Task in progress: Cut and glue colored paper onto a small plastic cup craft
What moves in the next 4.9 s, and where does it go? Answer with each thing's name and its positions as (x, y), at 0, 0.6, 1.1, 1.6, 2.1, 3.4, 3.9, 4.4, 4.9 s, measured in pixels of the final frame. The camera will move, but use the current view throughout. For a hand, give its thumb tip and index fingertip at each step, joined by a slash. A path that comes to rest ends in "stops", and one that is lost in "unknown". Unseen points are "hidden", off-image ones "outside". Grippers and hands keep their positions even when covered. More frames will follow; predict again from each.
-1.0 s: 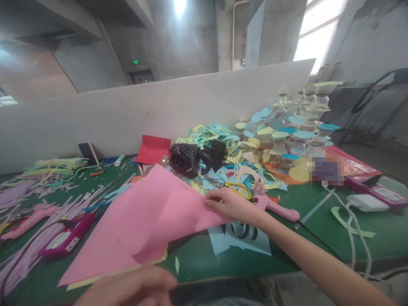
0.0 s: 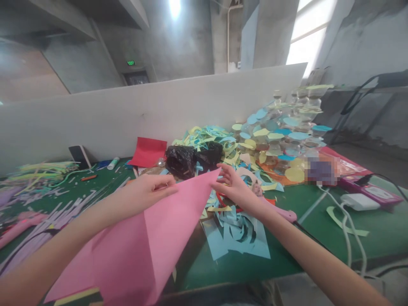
folded pink paper sheet: (156, 234) (184, 238) (187, 240) (187, 241) (189, 239) (195, 229) (200, 238) (206, 248) (205, 248)
left hand: (178, 188)/(164, 197) (194, 200)/(185, 211) (193, 205)/(185, 215) (194, 205)/(181, 215) (194, 204)/(183, 214) (193, 193)/(183, 205) (195, 206)/(188, 217) (201, 215)/(191, 228) (199, 214)/(187, 227)
right hand: (210, 183)/(215, 167) (214, 178)/(218, 186) (216, 172)/(222, 186) (216, 173)/(221, 187) (219, 171)/(220, 184) (210, 183)/(214, 198) (214, 177)/(218, 189) (227, 163)/(230, 178) (216, 180)/(221, 192)

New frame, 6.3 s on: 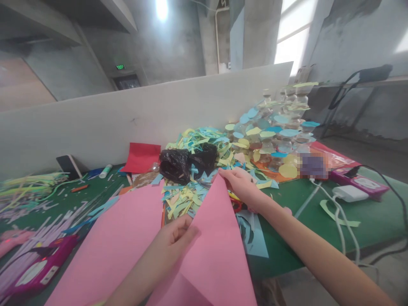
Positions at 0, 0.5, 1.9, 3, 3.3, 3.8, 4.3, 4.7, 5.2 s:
folded pink paper sheet: (209, 257) (209, 255) (211, 247) (209, 247) (204, 247) (206, 247) (209, 249) (211, 251) (209, 232)
left hand: (200, 224)/(190, 241) (198, 212)/(197, 213) (210, 195)/(201, 207) (210, 194)/(201, 208) (206, 192)/(198, 205) (206, 194)/(198, 208) (215, 174)/(214, 176) (217, 173)/(216, 180) (188, 153)/(187, 157)
right hand: (216, 169)/(214, 185) (214, 170)/(210, 186) (218, 168)/(230, 180) (219, 166)/(230, 179) (214, 172)/(230, 183) (215, 173)/(227, 185) (212, 180)/(224, 189) (211, 179)/(223, 190) (207, 183)/(223, 192)

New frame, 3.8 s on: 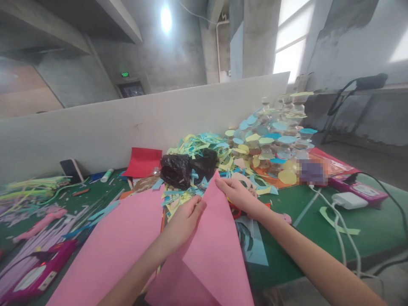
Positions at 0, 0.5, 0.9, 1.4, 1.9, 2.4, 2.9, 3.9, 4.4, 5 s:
folded pink paper sheet: (205, 253) (209, 255) (210, 258) (209, 238) (181, 209) (181, 207) (193, 206) (196, 220) (202, 232) (197, 229)
left hand: (206, 199)/(198, 213) (215, 179)/(214, 182) (217, 178)/(216, 185) (189, 159)/(188, 162) (147, 153)/(146, 157) (140, 162)/(138, 167) (170, 200)/(171, 204) (174, 208)/(180, 205) (177, 215)/(184, 211) (177, 212)/(182, 210)
right hand: (215, 178)/(227, 191) (213, 186)/(224, 195) (211, 185)/(223, 195) (207, 188)/(223, 197) (206, 194)/(220, 204) (213, 185)/(222, 196) (219, 177)/(221, 186) (214, 183)/(213, 202) (212, 205)/(215, 214) (211, 208)/(227, 213)

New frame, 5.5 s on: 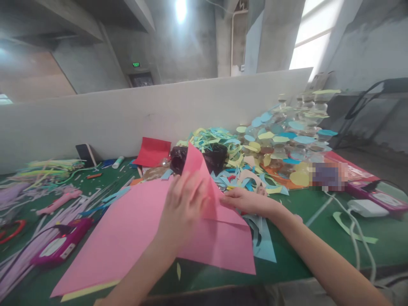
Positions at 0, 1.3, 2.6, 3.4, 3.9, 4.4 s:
folded pink paper sheet: (212, 223) (211, 227) (201, 218) (201, 208) (196, 188) (180, 162)
red-handled scissors: hidden hidden hidden hidden (229, 194) (221, 190)
left hand: (202, 198)/(205, 180) (171, 170)/(173, 173) (154, 168)/(149, 172) (170, 179)/(169, 171) (174, 181)/(171, 183) (170, 174)/(170, 172)
right hand: (218, 200)/(234, 206) (217, 201)/(235, 207) (220, 196)/(234, 205) (226, 188)/(228, 200) (234, 172)/(231, 171) (229, 198)/(236, 195)

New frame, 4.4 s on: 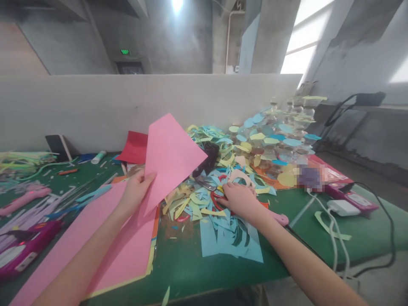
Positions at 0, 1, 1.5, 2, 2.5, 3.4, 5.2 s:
folded pink paper sheet: (169, 160) (154, 154) (166, 152) (170, 154) (167, 155) (170, 157) (180, 161)
red-handled scissors: (212, 190) (216, 182) (214, 186) stops
left hand: (157, 173)/(158, 171) (147, 174)/(150, 172) (154, 174)/(156, 173) (155, 175)/(157, 173) (154, 175)/(157, 173) (157, 177)/(159, 175) (167, 181)/(168, 179)
right hand: (219, 198)/(226, 195) (213, 187)/(219, 192) (210, 194)/(219, 197) (214, 192)/(220, 199) (214, 196)/(217, 197) (214, 196)/(218, 197) (213, 194)/(220, 198)

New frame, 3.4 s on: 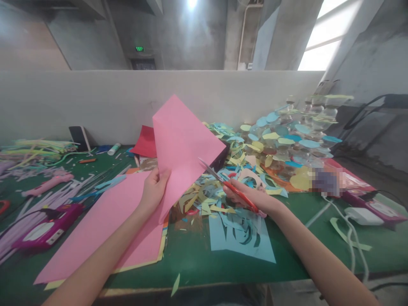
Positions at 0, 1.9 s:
folded pink paper sheet: (182, 151) (192, 155)
left hand: (170, 169)/(171, 168) (179, 174)/(179, 172)

